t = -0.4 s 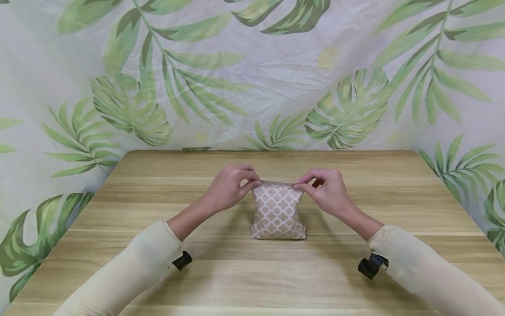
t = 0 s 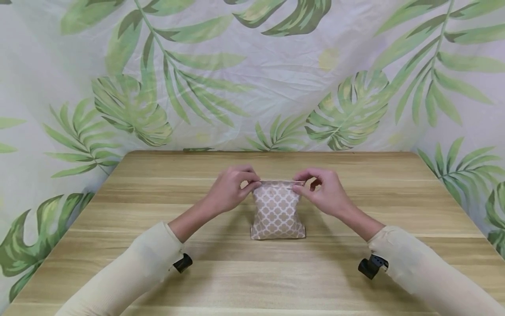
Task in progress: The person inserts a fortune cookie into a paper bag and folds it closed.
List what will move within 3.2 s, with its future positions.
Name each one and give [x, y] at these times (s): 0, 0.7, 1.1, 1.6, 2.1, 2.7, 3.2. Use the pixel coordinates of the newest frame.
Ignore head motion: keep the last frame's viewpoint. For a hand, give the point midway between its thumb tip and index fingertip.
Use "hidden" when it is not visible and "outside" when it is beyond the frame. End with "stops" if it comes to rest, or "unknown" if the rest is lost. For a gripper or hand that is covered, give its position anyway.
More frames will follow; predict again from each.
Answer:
tan paper bag with white pattern: [278, 212] [284, 213] [286, 214] [285, 217] [285, 219] [279, 223] hidden
left hand: [252, 185] [261, 184] [263, 185] [262, 186] [261, 189] [254, 190] unknown
right hand: [282, 185] [264, 184] [265, 185] [275, 187] [288, 189] [290, 191] unknown

